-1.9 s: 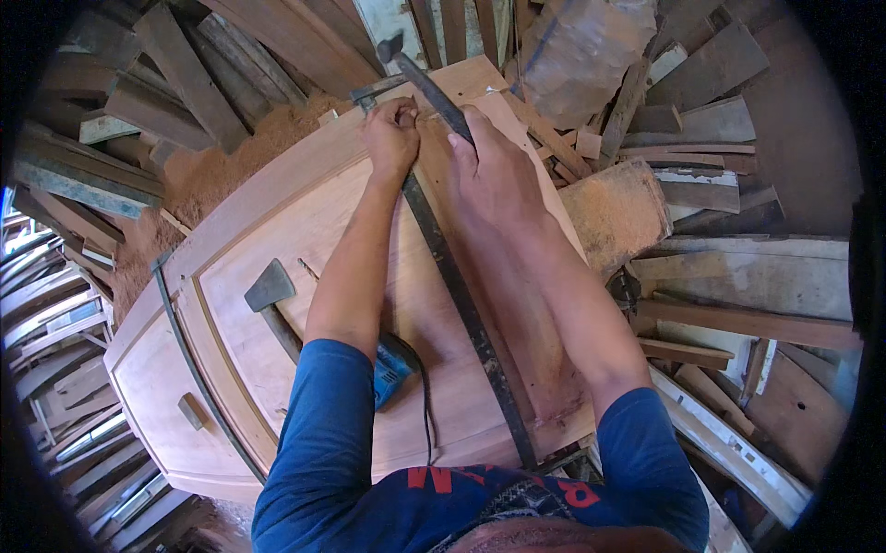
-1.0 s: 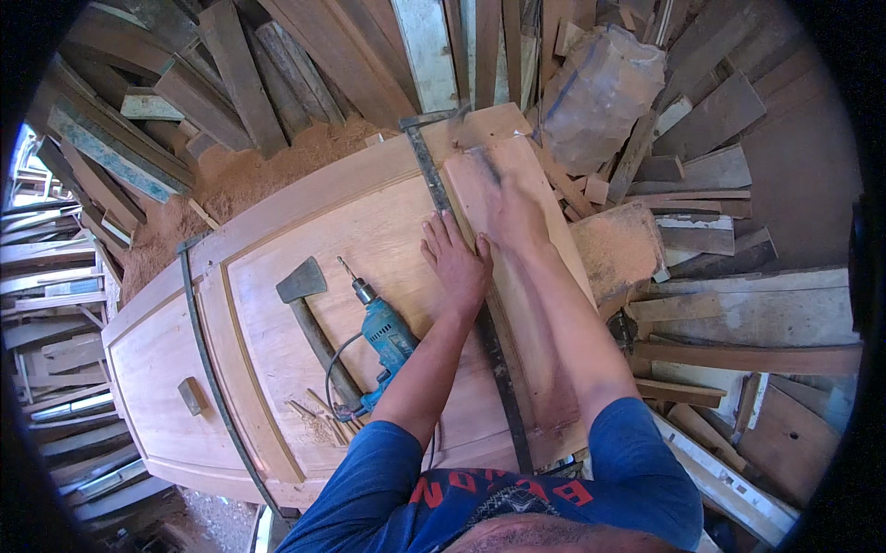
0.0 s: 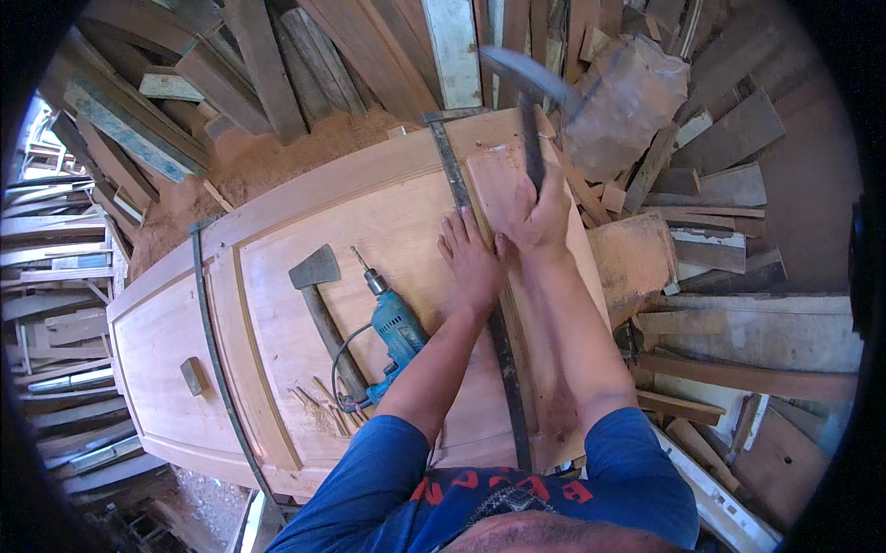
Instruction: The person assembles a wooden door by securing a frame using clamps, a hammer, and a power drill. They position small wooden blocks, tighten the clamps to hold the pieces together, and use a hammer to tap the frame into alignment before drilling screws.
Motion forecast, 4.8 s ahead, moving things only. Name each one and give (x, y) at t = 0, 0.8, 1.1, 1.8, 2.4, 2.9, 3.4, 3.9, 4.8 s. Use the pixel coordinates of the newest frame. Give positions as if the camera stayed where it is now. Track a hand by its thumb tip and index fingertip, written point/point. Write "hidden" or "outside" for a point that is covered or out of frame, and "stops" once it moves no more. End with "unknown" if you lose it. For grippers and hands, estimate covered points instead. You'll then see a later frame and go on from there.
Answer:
hammer with dark handle: (533, 135) (575, 257) (576, 258) (570, 265) (607, 257) (556, 137) (546, 149) (553, 140) (586, 146)
small wooden peg: hidden hidden (322, 426) (340, 203) (511, 119) (522, 125) hidden hidden (526, 133)
left hand: (497, 234)/(462, 208) (380, 425)/(378, 415) (348, 422)/(331, 426) (366, 188)/(360, 186) (510, 124)/(509, 124) (519, 129)/(515, 121) (525, 255)/(495, 223) (531, 247)/(504, 216) (530, 263)/(504, 231)
right hand: (517, 177)/(533, 162) (572, 277)/(572, 283) (573, 274)/(570, 287) (569, 282)/(565, 298) (601, 280)/(594, 295) (569, 182)/(573, 172) (558, 185)/(567, 183) (561, 173)/(574, 161) (568, 176)/(581, 169)

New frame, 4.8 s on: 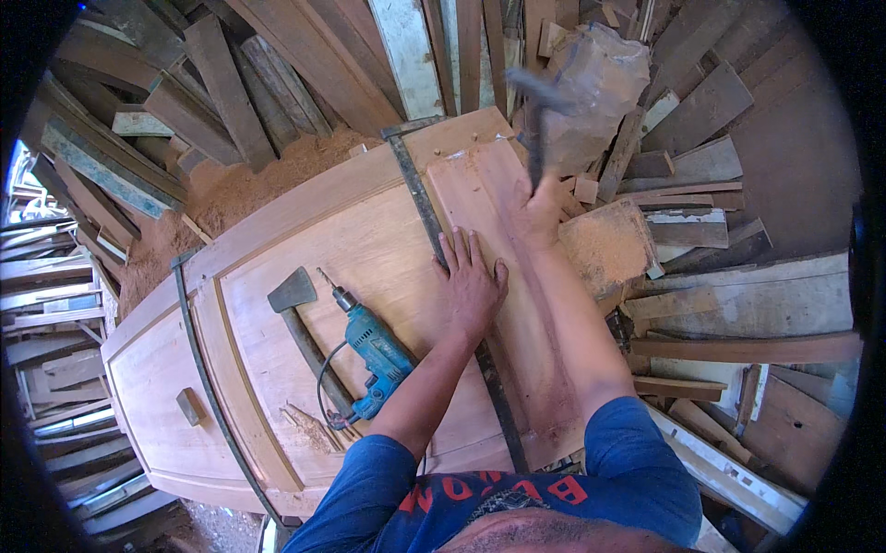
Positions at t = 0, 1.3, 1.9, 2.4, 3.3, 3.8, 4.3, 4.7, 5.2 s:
hammer with dark handle: (536, 141) (541, 338) stops
teal power drill: (377, 350) (375, 351) (387, 326) stops
bunch of wooden pegs: (316, 427) (316, 427) (316, 427) (316, 427) (329, 481) (318, 504) (334, 497) (355, 508) (349, 503)
bunch of wooden pegs: hidden hidden hidden hidden hidden hidden hidden (377, 447) (371, 430)
left hand: (497, 265)/(467, 237) (343, 461)/(341, 450) (344, 455)/(338, 446) (347, 454)/(343, 441) (329, 476)/(329, 453) (308, 499)/(315, 475) (338, 496)/(333, 470) (344, 500)/(350, 476) (343, 492)/(347, 475)
right hand: (522, 173)/(535, 165) (381, 417)/(364, 402) (374, 407)/(367, 391) (364, 424)/(362, 411) (329, 387)/(331, 378) (306, 386)/(311, 378) (337, 475)/(342, 467) (377, 442)/(366, 441) (375, 425)/(368, 422)

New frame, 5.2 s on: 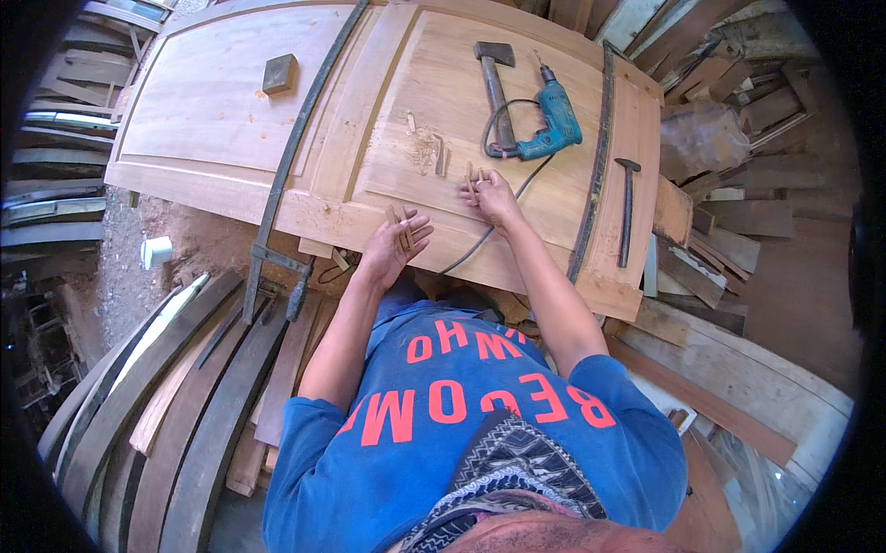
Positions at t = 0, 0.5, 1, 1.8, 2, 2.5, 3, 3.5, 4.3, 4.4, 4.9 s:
bunch of wooden pegs: (404, 232) (353, 223) (348, 187) (359, 192) (351, 213) (325, 212) (252, 159) (190, 116) (186, 108) stops
bunch of wooden pegs: (472, 182) (453, 192) (453, 192) (453, 192) (453, 192) (449, 189) (431, 155) (433, 149) (351, 206) (339, 225) (306, 280)
left hand: (404, 218)/(412, 211) (357, 216)/(366, 208) (343, 188)/(364, 166) (351, 189)/(376, 168) (353, 211)/(365, 194) (325, 208)/(335, 195) (252, 153)/(256, 145) (184, 109)/(188, 110) (343, 192)/(366, 185) (325, 208)/(346, 196) (285, 279)/(301, 253)
right hand: (480, 181)/(471, 177) (444, 159)/(457, 160) (389, 169)/(395, 177) (385, 180)/(386, 182) (475, 153)/(480, 152) (455, 180)/(465, 185) (430, 156)/(439, 157) (430, 156)/(445, 156) (344, 203)/(348, 200) (339, 219)/(338, 213) (323, 254)/(308, 235)

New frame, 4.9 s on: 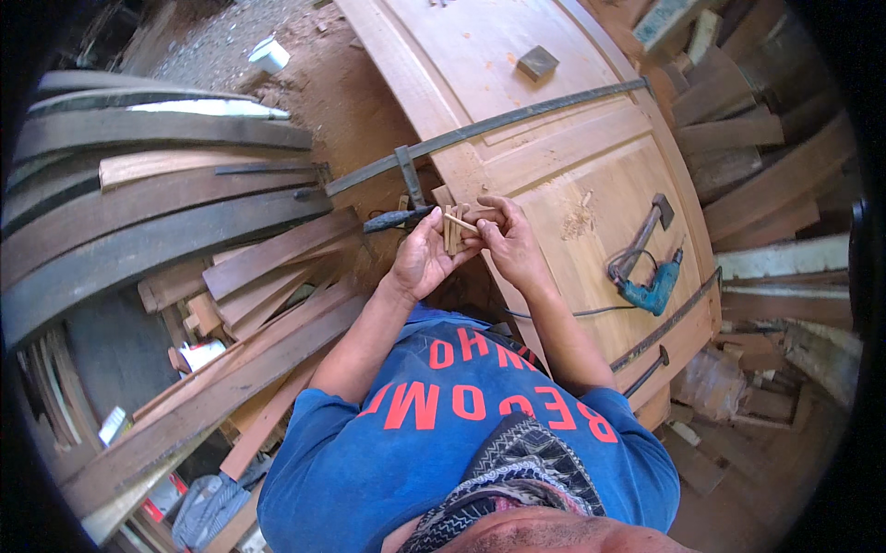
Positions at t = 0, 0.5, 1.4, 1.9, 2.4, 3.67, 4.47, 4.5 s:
bunch of wooden pegs: (454, 228) (310, 270) hidden hidden hidden hidden hidden hidden
left hand: (438, 208)/(471, 206) (310, 259)/(318, 255) (182, 366)/(186, 370) (129, 352)/(128, 364) (223, 189)/(217, 177) (401, 185)/(414, 172) (436, 263)/(449, 256) (434, 272)/(447, 265)
right hand: (481, 224)/(480, 199) (373, 257)/(367, 247) (418, 242)/(420, 237) (383, 247)/(390, 240) (466, 267)/(470, 263) (495, 306)/(488, 311) (506, 431)/(504, 429) (505, 430)/(504, 429)

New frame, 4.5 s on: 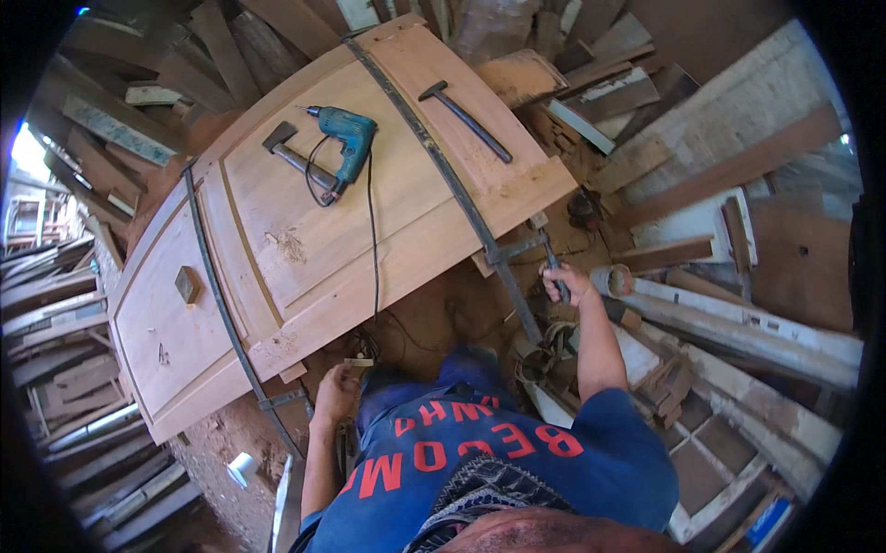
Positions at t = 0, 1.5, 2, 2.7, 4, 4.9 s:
long steel bar clamp: (451, 178) (451, 178) (451, 178) (451, 178) (468, 190) (461, 192)
left hand: (355, 381)/(350, 367) (387, 388)/(379, 383) (381, 391)/(373, 387) (384, 382)/(376, 378) (391, 383)/(386, 377) (401, 373)/(395, 367)

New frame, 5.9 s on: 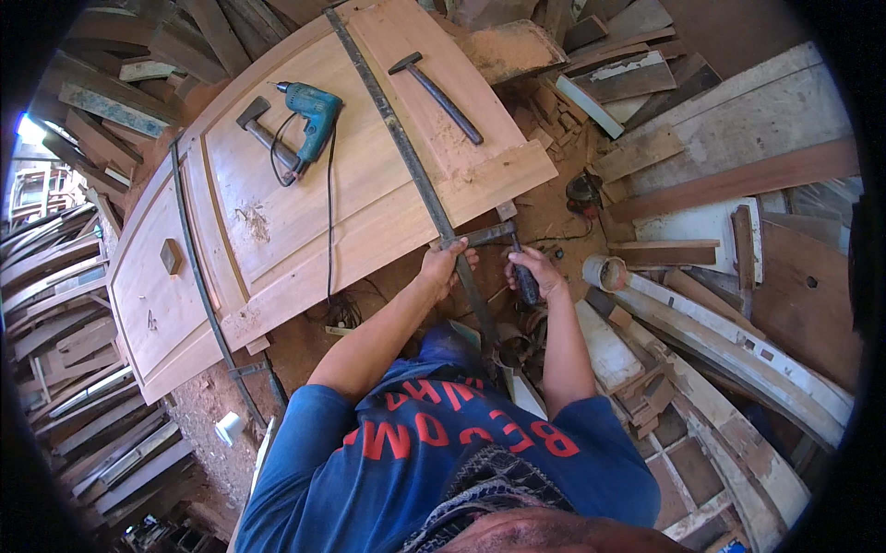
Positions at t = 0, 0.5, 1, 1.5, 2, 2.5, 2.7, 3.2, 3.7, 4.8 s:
long steel bar clamp: (419, 177) (424, 172) (432, 160) (409, 155) (346, 155) (253, 201) (208, 237) (178, 335) (172, 340) (163, 345)
left hand: (462, 240)/(466, 243) (477, 237)/(477, 240) (486, 232)/(484, 235) (472, 241)/(464, 228) (350, 239)/(357, 253) (245, 297)/(248, 305) (198, 314)/(199, 326) (181, 372)/(183, 363) (177, 379)/(180, 369) (169, 390)/(172, 386)
right hand: (513, 251)/(508, 259) (527, 250)/(518, 252) (527, 249)/(526, 257) (509, 259)/(528, 251) (339, 177)/(335, 191) (223, 241)/(227, 251) (178, 269)/(182, 277) (228, 340)/(241, 337) (295, 368)/(301, 371) (305, 350)/(315, 342)

